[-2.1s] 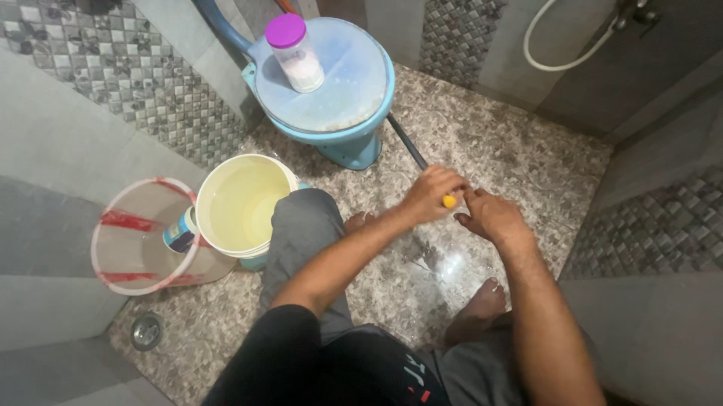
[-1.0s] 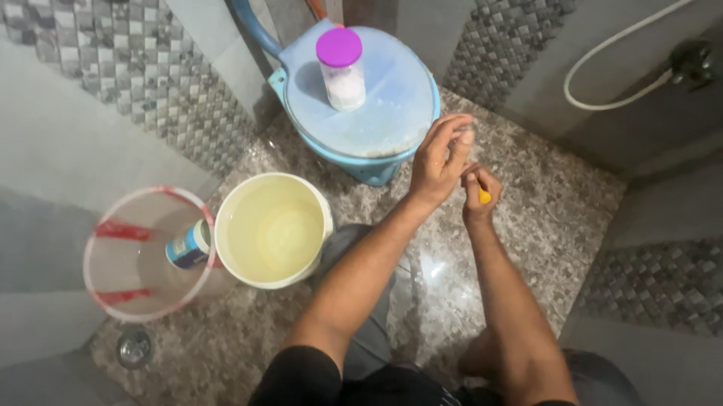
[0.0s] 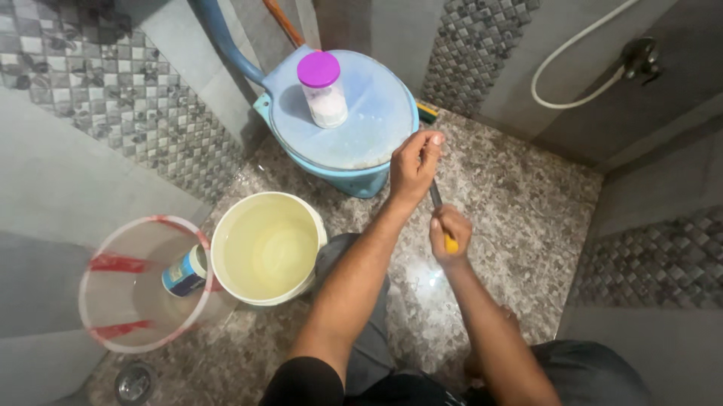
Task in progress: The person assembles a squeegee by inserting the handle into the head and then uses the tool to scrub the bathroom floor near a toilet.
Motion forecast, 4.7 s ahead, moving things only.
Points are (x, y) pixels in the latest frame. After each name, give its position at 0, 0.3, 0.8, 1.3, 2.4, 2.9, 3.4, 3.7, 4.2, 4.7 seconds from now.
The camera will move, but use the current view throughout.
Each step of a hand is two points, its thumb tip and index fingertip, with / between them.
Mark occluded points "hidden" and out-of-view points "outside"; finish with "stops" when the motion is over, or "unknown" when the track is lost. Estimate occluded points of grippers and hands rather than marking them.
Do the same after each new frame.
long-handled floor squeegee with yellow and green head: (434, 189) (438, 180) (445, 202) (428, 186) (434, 159) (440, 178) (440, 189) (433, 183) (440, 202) (467, 274)
left hand: (438, 136)/(441, 135) (435, 134)/(438, 137) (431, 131)/(434, 132) (431, 130)/(434, 128) (476, 186)/(480, 176) (476, 215)/(482, 216) (475, 238)/(477, 237) (466, 222)/(469, 218) (455, 240)/(455, 238) (501, 317)/(504, 313)
right hand: (435, 218)/(438, 230) (449, 204)/(452, 219) (495, 229)/(492, 253) (425, 207)/(428, 218) (467, 220)/(465, 205) (469, 275)/(471, 242) (474, 286)/(474, 251) stops

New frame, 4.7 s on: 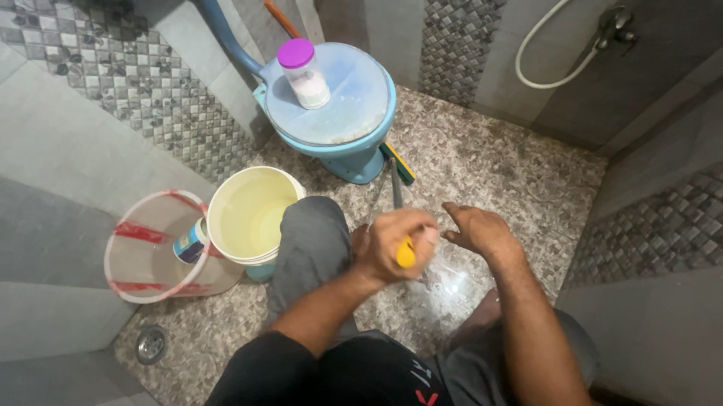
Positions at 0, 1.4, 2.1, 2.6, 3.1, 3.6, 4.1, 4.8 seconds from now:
long-handled floor squeegee with yellow and green head: (398, 194) (423, 149) (369, 171) (398, 146) (397, 139) (393, 166) (418, 165) (399, 121)
left hand: (428, 231)/(431, 228) (403, 182)/(409, 184) (339, 157)/(342, 177) (408, 171)/(402, 181) (419, 171)/(410, 173) (455, 210)/(434, 211) (476, 239)/(463, 167) (369, 109)/(365, 100)
right hand: (443, 234)/(446, 204) (443, 239)/(445, 207) (445, 244)/(446, 214) (444, 244)/(444, 212) (445, 245)/(445, 213) (445, 243)/(453, 214) (485, 193)/(496, 174) (438, 139)/(433, 143)

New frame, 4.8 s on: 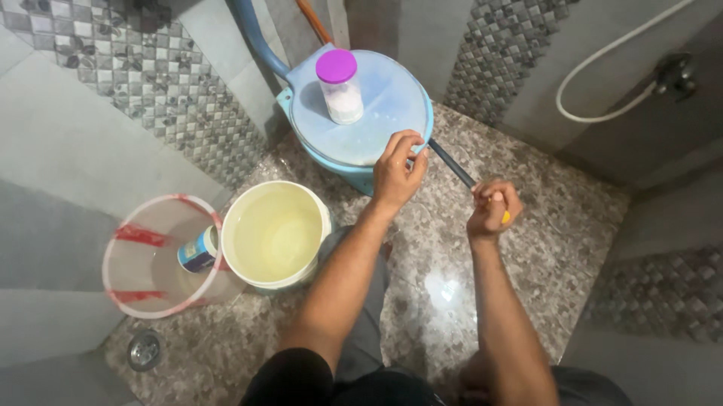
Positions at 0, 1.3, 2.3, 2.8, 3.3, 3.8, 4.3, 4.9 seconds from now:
long-handled floor squeegee with yellow and green head: (453, 166) (438, 189) (456, 177) (448, 202) (454, 194) (458, 185) (462, 194) (474, 185)
left hand: (424, 152)/(421, 141) (423, 146)/(421, 141) (429, 151)/(426, 147) (429, 150)/(426, 148) (428, 150)/(426, 150) (429, 154)/(427, 152) (428, 155)/(426, 154) (434, 165)/(431, 162)
right hand: (496, 193)/(487, 195) (476, 233)/(467, 240) (511, 203)/(499, 208) (477, 241)/(465, 241) (485, 221)/(472, 225) (504, 207)/(490, 210) (473, 231)/(466, 234) (496, 220)/(490, 221)

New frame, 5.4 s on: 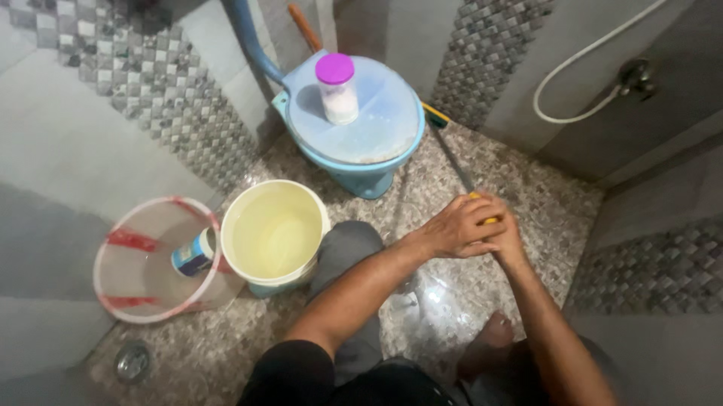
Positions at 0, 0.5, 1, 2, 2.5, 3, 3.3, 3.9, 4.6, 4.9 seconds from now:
long-handled floor squeegee with yellow and green head: (458, 167) (456, 175) (431, 177) (435, 205) (445, 211) (456, 213) (460, 235) (465, 199) (459, 176) (433, 235)
left hand: (493, 250)/(501, 226) (484, 231)/(473, 227) (452, 217)/(448, 215) (474, 274)/(459, 262) (473, 269)/(458, 259) (483, 260)/(476, 259) (483, 306)/(479, 303) (460, 214)/(456, 191) (427, 177)/(426, 168) (421, 171)/(421, 166)
right hand: (479, 214)/(483, 193) (477, 242)/(491, 208) (484, 280)/(484, 244) (489, 281)/(491, 242) (489, 281)/(491, 241) (480, 272)/(483, 230) (438, 297)/(443, 260) (454, 237)/(460, 224) (456, 212)/(457, 218) (438, 280)/(447, 293)

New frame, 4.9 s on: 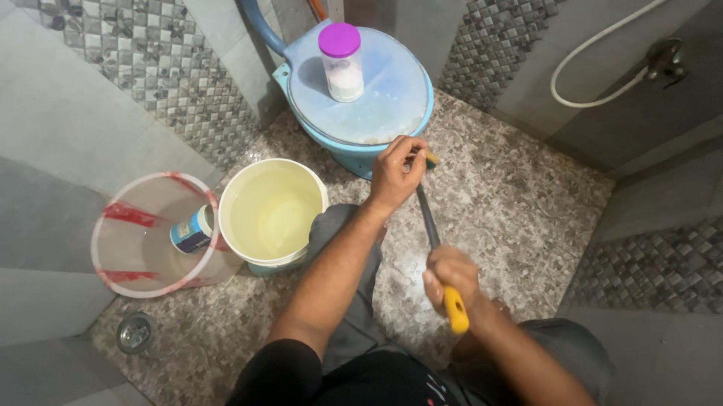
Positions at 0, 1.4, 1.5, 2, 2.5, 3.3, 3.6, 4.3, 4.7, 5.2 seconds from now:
long-handled floor squeegee with yellow and green head: (429, 220) (480, 191) (488, 184) (508, 174) (507, 165) (534, 170) (538, 178) (468, 227) (468, 176) (403, 195)
left hand: (422, 149)/(422, 144) (443, 173)/(445, 169) (444, 176)/(446, 173) (508, 265)/(508, 243) (519, 239)/(517, 234) (517, 247)/(519, 244) (524, 253)/(526, 245) (398, 260)/(397, 262) (421, 195)/(428, 204) (343, 166)/(347, 180)
right hand: (431, 267)/(439, 281) (451, 237)/(459, 242) (457, 232)/(462, 235) (482, 205)/(492, 195) (487, 180)/(490, 178) (502, 190)/(507, 193) (503, 197)/(510, 194) (398, 264)/(412, 217) (415, 261)/(433, 208) (431, 291)/(427, 239)

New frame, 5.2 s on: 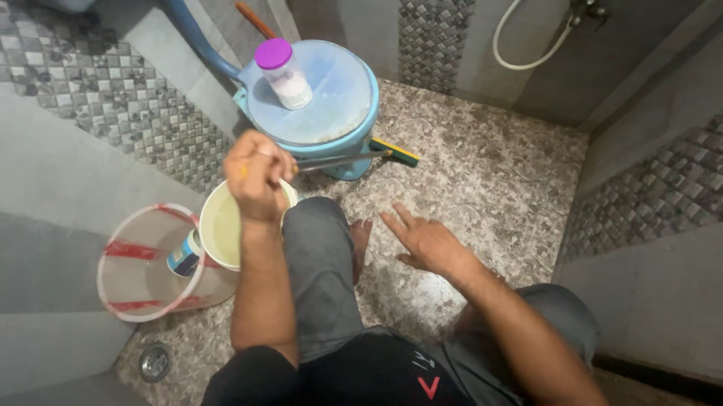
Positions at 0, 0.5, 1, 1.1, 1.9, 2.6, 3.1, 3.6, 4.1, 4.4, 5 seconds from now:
long-handled floor squeegee with yellow and green head: (328, 162) (416, 148) (474, 164) (490, 163) (563, 194) (567, 188) (546, 260) (547, 216) (506, 194) (493, 200) (451, 261)
left hand: (266, 147)/(274, 158) (408, 178)/(411, 182) (454, 185)/(456, 192) (478, 191)/(480, 196) (557, 240)/(558, 249) (552, 243)/(555, 246) (519, 340)/(511, 340) (500, 243)/(489, 253) (444, 218)/(449, 222) (422, 176)/(426, 191) (347, 254)/(349, 265)
right hand: (399, 256)/(383, 207) (413, 250)/(408, 214) (411, 284)/(408, 262) (404, 297)/(399, 272) (401, 305)/(402, 289) (399, 306)/(408, 299) (530, 324)/(490, 331) (414, 286)/(410, 274) (405, 311)/(396, 285) (396, 312)/(388, 292) (395, 307)/(391, 296)

